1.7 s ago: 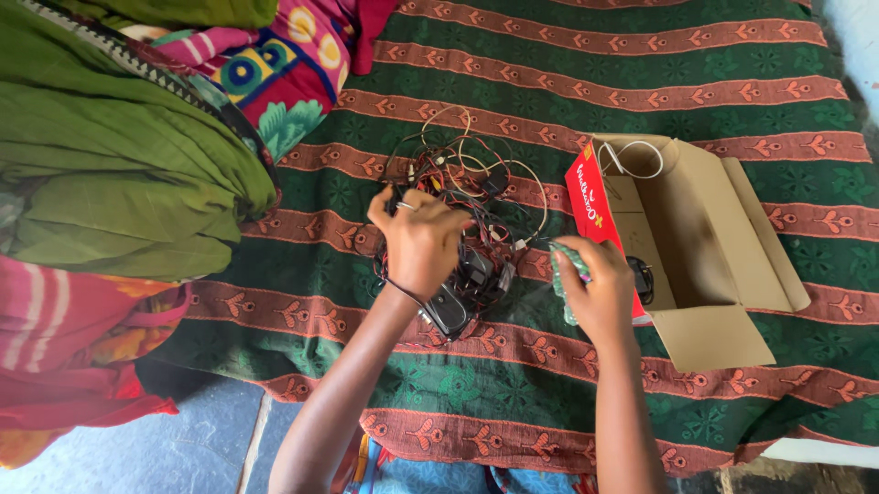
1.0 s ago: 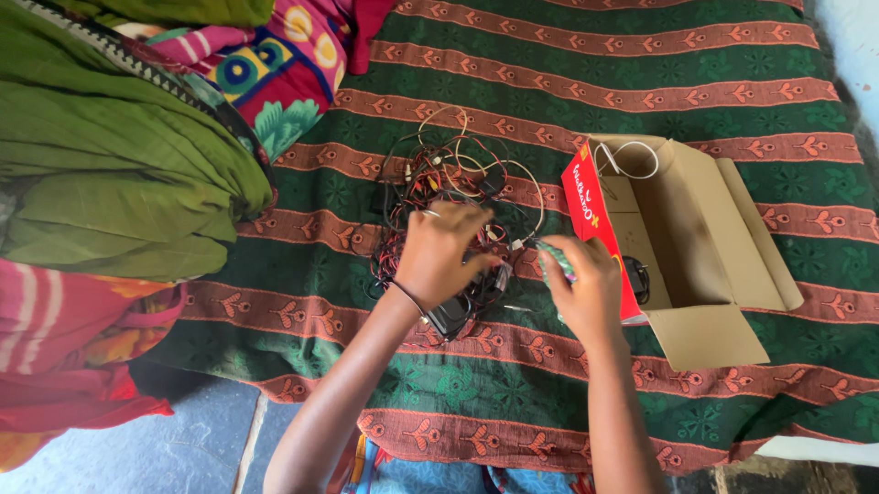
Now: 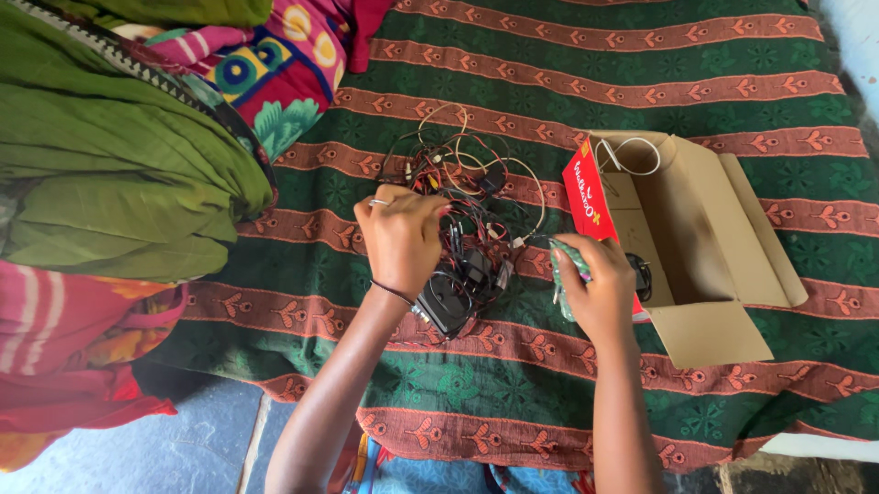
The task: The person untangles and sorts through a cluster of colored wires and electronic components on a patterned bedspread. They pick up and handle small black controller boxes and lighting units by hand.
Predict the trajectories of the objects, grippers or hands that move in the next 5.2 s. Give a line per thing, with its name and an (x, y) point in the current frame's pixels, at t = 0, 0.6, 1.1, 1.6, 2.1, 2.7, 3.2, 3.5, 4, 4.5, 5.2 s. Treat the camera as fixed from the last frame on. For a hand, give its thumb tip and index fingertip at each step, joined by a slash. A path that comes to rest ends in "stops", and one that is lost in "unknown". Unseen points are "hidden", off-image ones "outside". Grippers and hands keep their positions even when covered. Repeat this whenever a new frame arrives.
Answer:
green dotted cloth: (564, 279) (528, 276) (547, 295) (512, 292) (509, 300) (515, 292) (512, 298) (509, 298) (516, 293) (514, 301) (508, 309)
left hand: (436, 210)/(443, 205) (495, 265)/(510, 244) (468, 245)/(480, 238) (491, 252)/(503, 243) (486, 253)/(498, 244) (497, 263)/(505, 256) (485, 256)/(500, 248) (483, 255)/(499, 246) (487, 255)/(502, 251) (481, 253)/(498, 249) (477, 251)/(496, 247)
right hand: (556, 251)/(561, 240) (513, 269)/(516, 254) (549, 264)/(547, 255) (539, 259)/(518, 245) (521, 268)/(512, 259) (545, 258)/(530, 254) (534, 266)/(529, 259) (533, 268)/(531, 262) (541, 266)/(539, 260) (526, 271)/(525, 260) (518, 278)/(517, 278)

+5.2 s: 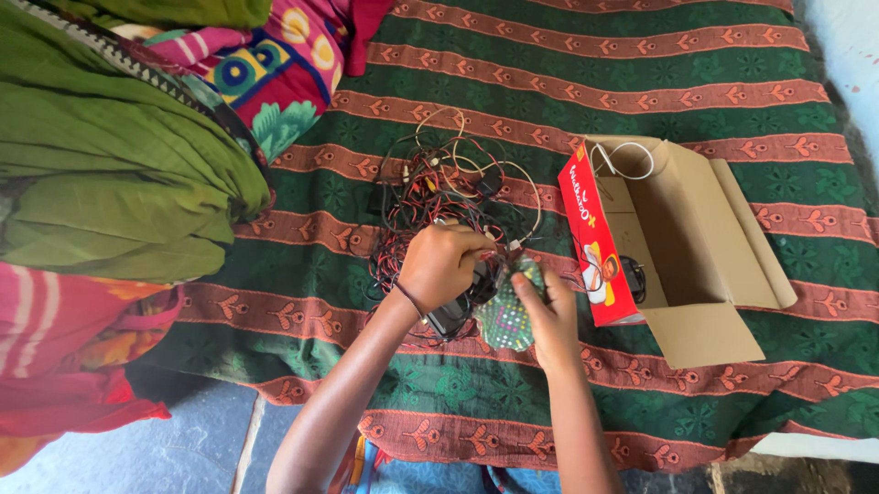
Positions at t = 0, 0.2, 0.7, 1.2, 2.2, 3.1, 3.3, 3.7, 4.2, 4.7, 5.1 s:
green dotted cloth: (507, 309) (516, 306) (547, 314) (566, 341) (583, 338) stops
black power adapter with cord: (449, 317) (449, 317) (449, 317) (449, 317) (446, 309) (501, 269) (537, 251) (512, 247) (502, 244) (501, 234) (487, 217)
left hand: (475, 252)/(493, 248) (481, 257)/(500, 252) (472, 247)/(482, 240) (481, 245)/(487, 235) (486, 238)/(497, 224) (465, 235)/(483, 218) (482, 236)/(480, 219) (504, 246)/(497, 235) (473, 229)/(489, 240) (474, 224)/(486, 237) (475, 220)/(466, 209)
right hand: (515, 278)/(514, 279) (539, 271)/(535, 266) (567, 283)/(562, 280) (560, 320)/(575, 307) (430, 328)/(452, 292) (524, 284)/(527, 278) (554, 272)/(548, 265) (525, 277)/(523, 266) (522, 257)/(526, 223) (511, 266)/(509, 262) (503, 294)/(496, 298)

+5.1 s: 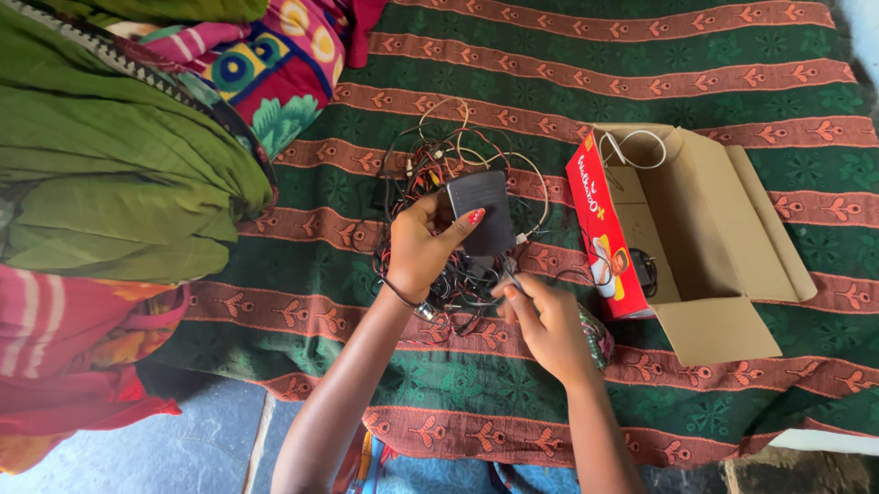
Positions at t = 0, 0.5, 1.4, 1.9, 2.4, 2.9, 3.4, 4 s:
black power adapter with cord: (482, 214) (498, 233) (507, 249) (508, 251) (514, 260) (511, 253) (509, 246) (504, 238)
left hand: (477, 215)/(468, 203) (502, 240)/(475, 217) (500, 255)/(494, 232) (506, 256)/(494, 237) (502, 264)/(501, 240) (502, 257)/(498, 241) (502, 248)/(498, 238) (496, 239)/(493, 230)
right hand: (506, 290)/(499, 294) (512, 295)/(517, 289) (533, 221)/(550, 211) (535, 207)/(546, 199) (535, 204)/(532, 207) (523, 231)/(519, 221) (519, 239)/(512, 231) (504, 263)/(500, 277)

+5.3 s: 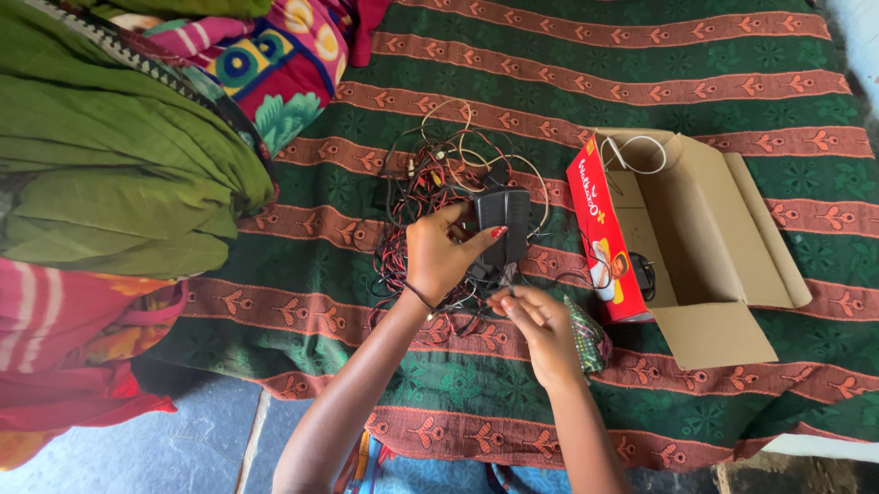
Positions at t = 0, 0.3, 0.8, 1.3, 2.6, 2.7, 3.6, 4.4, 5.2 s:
black power adapter with cord: (504, 226) (505, 224) (500, 225) (510, 234) (531, 261) (533, 263) (515, 235) (498, 215) (495, 226)
left hand: (500, 232)/(480, 215) (503, 233)/(479, 215) (499, 238)/(478, 208) (500, 247)/(486, 221) (516, 275)/(512, 237) (516, 277)/(512, 241) (499, 245)/(500, 223) (488, 225)/(482, 212) (489, 234)/(471, 214)
right hand: (506, 302)/(497, 297) (514, 302)/(501, 301) (535, 284)/(529, 288) (561, 256)/(561, 259) (559, 216)/(556, 215) (558, 217)/(554, 213) (522, 261)/(519, 247) (511, 271)/(498, 268) (567, 262)/(560, 263)

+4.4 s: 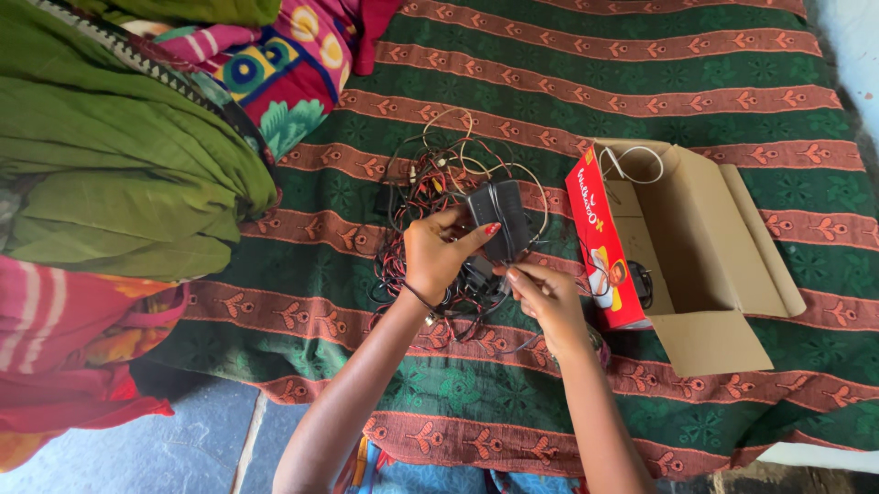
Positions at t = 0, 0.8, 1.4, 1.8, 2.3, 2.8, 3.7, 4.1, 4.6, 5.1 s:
black power adapter with cord: (500, 220) (497, 230) (511, 241) (521, 253) (530, 266) (532, 271) (530, 262) (528, 255) (524, 249) (518, 237)
left hand: (491, 229)/(484, 216) (491, 238)/(474, 218) (505, 251)/(494, 221) (512, 265)/(504, 239) (515, 275)/(512, 247) (514, 278)/(514, 264) (510, 263)/(512, 256) (509, 259)/(512, 247) (508, 253)/(508, 246) (503, 245)/(503, 234)
right hand: (512, 274)/(499, 272) (569, 265)/(562, 267) (575, 230)/(575, 230) (570, 222)/(574, 221) (566, 223)/(570, 220) (566, 222)/(565, 220) (540, 258)/(536, 259) (533, 262)/(528, 265) (519, 270)/(523, 283) (515, 279)/(500, 286)

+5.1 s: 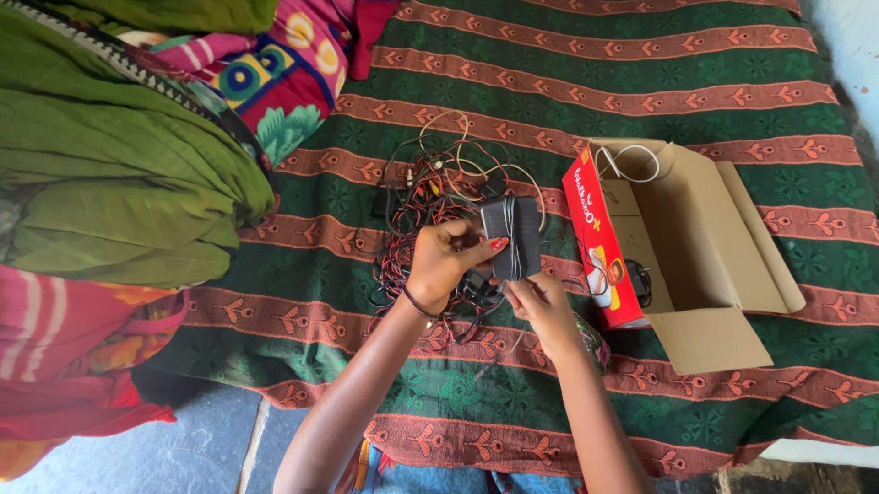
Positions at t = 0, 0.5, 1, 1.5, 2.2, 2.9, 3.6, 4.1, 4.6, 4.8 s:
black power adapter with cord: (512, 237) (505, 230) (500, 227) (503, 230) (491, 219) (501, 222) (507, 228) (513, 235) (515, 248) (516, 251)
left hand: (498, 246)/(498, 235) (492, 239)/(491, 222) (490, 236)/(483, 223) (494, 239)/(479, 225) (484, 227)/(464, 228) (494, 236)/(475, 213) (497, 242)/(480, 220) (501, 252)/(490, 216) (505, 266)/(496, 224) (503, 271)/(499, 230)
right hand: (511, 280)/(496, 286) (510, 285)/(497, 299) (515, 297)/(504, 314) (532, 298)/(520, 314) (519, 314)/(511, 329) (531, 312)/(521, 330) (534, 306)/(524, 322) (535, 303)/(523, 321) (554, 294)/(541, 313) (560, 292)/(544, 310)

